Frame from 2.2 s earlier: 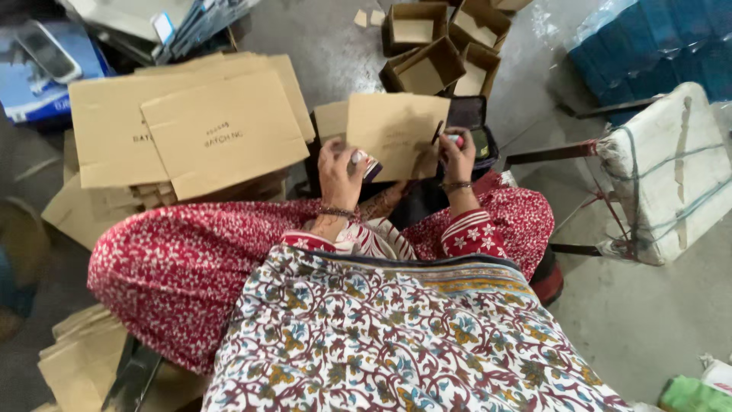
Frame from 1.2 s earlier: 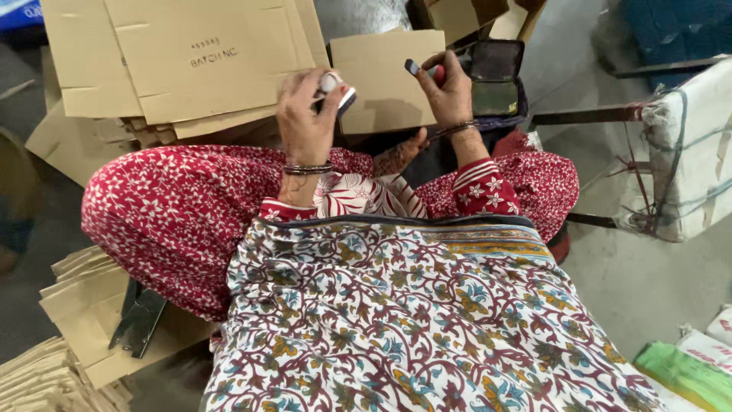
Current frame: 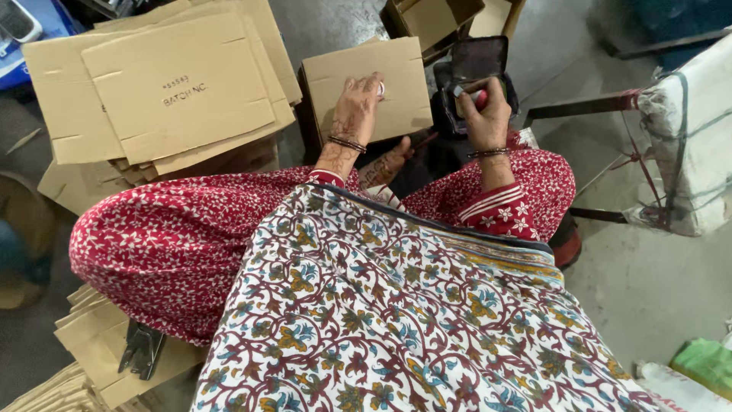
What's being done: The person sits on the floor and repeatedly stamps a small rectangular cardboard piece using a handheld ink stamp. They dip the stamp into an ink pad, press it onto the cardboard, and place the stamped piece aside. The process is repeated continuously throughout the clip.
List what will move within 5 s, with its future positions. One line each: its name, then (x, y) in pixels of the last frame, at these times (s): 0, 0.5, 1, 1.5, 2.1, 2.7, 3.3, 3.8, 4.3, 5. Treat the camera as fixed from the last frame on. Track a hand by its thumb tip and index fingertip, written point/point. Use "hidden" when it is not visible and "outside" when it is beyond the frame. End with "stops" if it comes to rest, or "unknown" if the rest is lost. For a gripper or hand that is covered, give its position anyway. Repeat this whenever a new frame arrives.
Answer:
white-handled number stamp: (379, 88) (361, 65) (370, 127) (364, 131) (327, 115) (312, 117) (336, 108) (377, 94) (349, 92) (345, 132)
red-handled rubber stamp: (471, 97) (464, 103) (426, 76) (434, 82) (433, 50) (400, 83) (364, 108) (463, 112) (450, 106) (412, 103)
flat cardboard piece: (368, 92) (368, 92) (368, 92) (374, 97) (338, 75) (204, 102) stops
left hand: (381, 93)/(383, 71) (369, 66)/(357, 52) (367, 120)/(356, 111) (362, 124)/(351, 116) (320, 111)/(307, 99) (318, 117)/(299, 105) (347, 116)/(331, 98) (375, 102)/(378, 79) (340, 89)/(331, 79) (343, 119)/(328, 112)
right hand: (464, 93)/(473, 91) (453, 102)/(461, 99) (422, 84)/(429, 75) (426, 84)/(432, 77) (428, 52)/(434, 41) (392, 86)/(403, 80) (372, 109)/(373, 99) (455, 105)/(466, 105) (439, 104)/(443, 102) (405, 105)/(410, 101)

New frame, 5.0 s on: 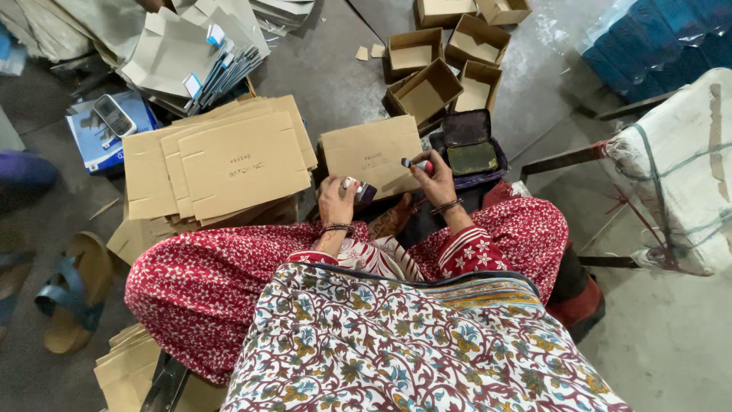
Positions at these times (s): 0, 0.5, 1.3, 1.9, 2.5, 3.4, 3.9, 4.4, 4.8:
white-handled number stamp: (359, 191) (368, 178) (317, 186) (346, 165) (382, 159) (369, 190) (373, 188) (373, 185) (247, 186)
red-handled rubber stamp: (417, 165) (444, 152) (378, 171) (383, 165) (455, 172) (428, 149) (443, 149) (452, 136) (347, 128)
flat cardboard piece: (373, 158) (373, 148) (212, 171) (212, 171) (212, 171) (212, 171) (212, 171) (212, 171) hidden
flat cardboard piece: hidden (299, 166) (299, 166) (299, 166) (299, 166) (299, 166) (344, 169) (357, 157) (230, 173)
left hand: (357, 181)/(345, 175) (365, 173)/(352, 166) (324, 186)/(309, 177) (356, 169)/(343, 153) (382, 163)/(381, 143) (367, 185)/(358, 178) (370, 180)/(361, 174) (375, 185)/(362, 177) (249, 185)/(228, 182)
right hand: (412, 167)/(416, 163) (438, 150)/(442, 144) (384, 172)/(387, 163) (385, 165)/(386, 158) (448, 170)/(453, 168) (421, 151)/(425, 146) (437, 148)/(440, 143) (445, 131)/(450, 126) (340, 131)/(343, 125)

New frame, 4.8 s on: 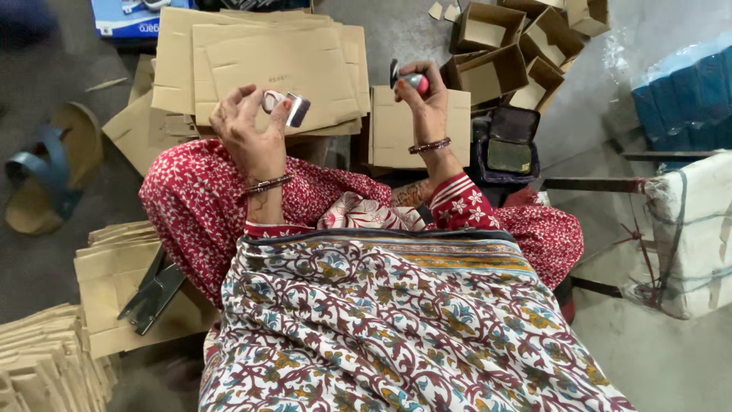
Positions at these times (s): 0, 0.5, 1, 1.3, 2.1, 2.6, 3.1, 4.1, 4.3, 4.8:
white-handled number stamp: (286, 106) (419, 163) (441, 173) (444, 167) (488, 160) (510, 161) (492, 121) (394, 120) (397, 118) (419, 129)
red-handled rubber stamp: (408, 80) (523, 170) (498, 170) (493, 172) (547, 182) (545, 180) (543, 174) (412, 146) (415, 139) (492, 170)
left hand: (289, 107)/(266, 95) (424, 169)/(416, 150) (448, 181)/(442, 164) (450, 177)/(444, 159) (491, 165)/(502, 152) (513, 159)/(525, 153) (496, 123)/(499, 107) (397, 127)/(393, 108) (401, 124)/(398, 104) (415, 134)/(424, 114)
right hand: (400, 81)/(405, 75) (523, 166)/(530, 161) (499, 165)/(506, 160) (500, 167)/(503, 157) (544, 177)/(549, 176) (539, 174)/(543, 174) (540, 166)/(545, 168) (421, 143)/(424, 134) (423, 133)/(427, 127) (487, 165)/(495, 165)

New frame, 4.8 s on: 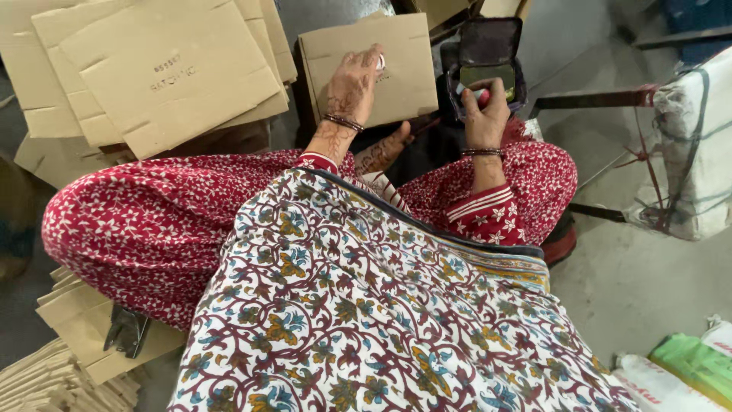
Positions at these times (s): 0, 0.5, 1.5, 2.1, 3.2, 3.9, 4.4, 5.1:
white-handled number stamp: (379, 63) (350, 33) (371, 94) (230, 81) (337, 71) (370, 58) (347, 94) (343, 96)
red-handled rubber stamp: (474, 95) (467, 81) (475, 49) outside (369, 77) (458, 89) (422, 69) (421, 75)
flat cardboard piece: (368, 73) (368, 73) (387, 67) (229, 42) (141, 64) stops
left hand: (375, 70)/(379, 43) (345, 44)/(329, 26) (367, 90)/(356, 78) (215, 81)/(197, 69) (347, 76)/(333, 55) (374, 66)/(364, 39) (343, 82)/(330, 75) (341, 84)/(327, 79)
right hand: (467, 89)/(476, 88) (458, 75)/(462, 72) (470, 50)/(479, 40) outside (377, 76)/(380, 66) (451, 88)/(460, 86) (416, 68)/(421, 62) (414, 78)/(419, 72)

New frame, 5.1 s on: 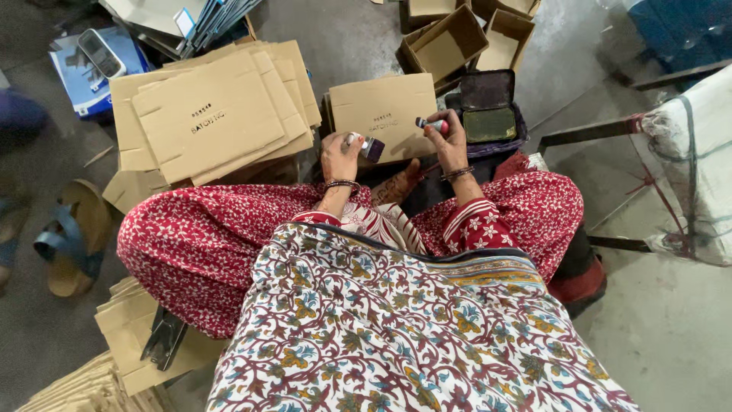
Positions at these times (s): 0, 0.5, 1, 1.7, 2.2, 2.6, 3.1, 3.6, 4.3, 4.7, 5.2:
white-handled number stamp: (365, 145) (363, 129) (243, 134) (350, 127) (377, 111) (390, 120) (380, 142) (363, 142) (391, 143) (345, 127) (274, 125)
red-handled rubber stamp: (432, 125) (456, 101) (392, 89) (391, 138) (460, 121) (462, 134) (451, 123) (444, 122) (460, 123) (436, 93) (405, 95)
flat cardboard piece: (383, 119) (375, 99) (195, 113) (195, 113) (195, 113) (195, 113) (195, 113) (195, 113) (195, 113) (195, 113) hidden
flat cardboard piece: hidden hidden (381, 123) (381, 123) (381, 123) (381, 123) (381, 123) (381, 123) (394, 116) (340, 89) (183, 114)
left hand: (363, 135)/(352, 132) (361, 128)/(348, 116) (234, 135)/(217, 128) (355, 128)/(341, 116) (386, 117)/(377, 102) (388, 131)/(389, 109) (372, 131)/(360, 122) (361, 132)/(350, 127) (389, 139)/(377, 131) (341, 127)/(324, 113) (260, 125)/(247, 116)
right hand: (427, 128)/(431, 122) (452, 97)/(458, 93) (384, 91)/(389, 82) (400, 136)/(401, 124) (455, 119)/(466, 115) (457, 132)/(466, 129) (442, 122)/(448, 117) (437, 123)/(442, 117) (453, 120)/(460, 116) (430, 91)/(438, 83) (396, 97)/(402, 90)

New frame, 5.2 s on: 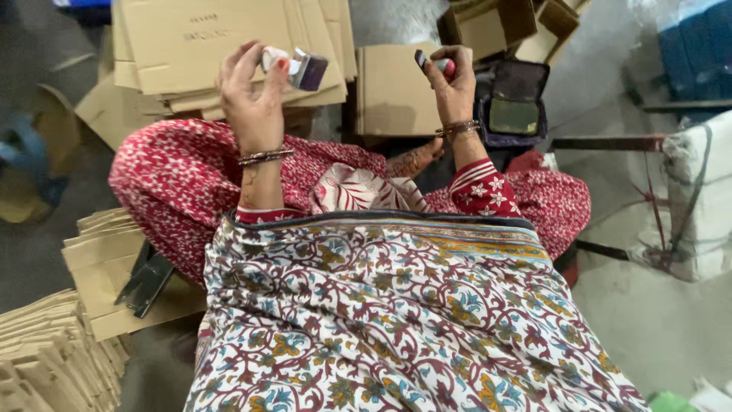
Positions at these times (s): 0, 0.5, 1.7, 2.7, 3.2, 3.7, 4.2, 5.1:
white-handled number stamp: (295, 66) (377, 100) (404, 77) (380, 101) (419, 103) (274, 63) (370, 87) (403, 76)
red-handled rubber stamp: (436, 65) (405, 111) (475, 112) (461, 95) (499, 103) (414, 28) (434, 91) (472, 95)
flat cardboard piece: (404, 89) (404, 89) (404, 89) (404, 89) (455, 83) (291, 28) (248, 47) (248, 47)
left hand: (280, 63)/(266, 49) (379, 100)/(367, 84) (408, 81)/(404, 58) (383, 84)/(370, 77) (419, 97)/(408, 81) (258, 52)/(241, 39) (367, 86)/(358, 68) (410, 85)/(404, 66)
right hand: (427, 65)/(434, 59) (412, 110)/(416, 102) (466, 107)/(473, 105) (453, 94)/(459, 88) (497, 99)/(503, 94) (412, 29)/(419, 19) (431, 91)/(442, 83) (466, 95)/(477, 90)

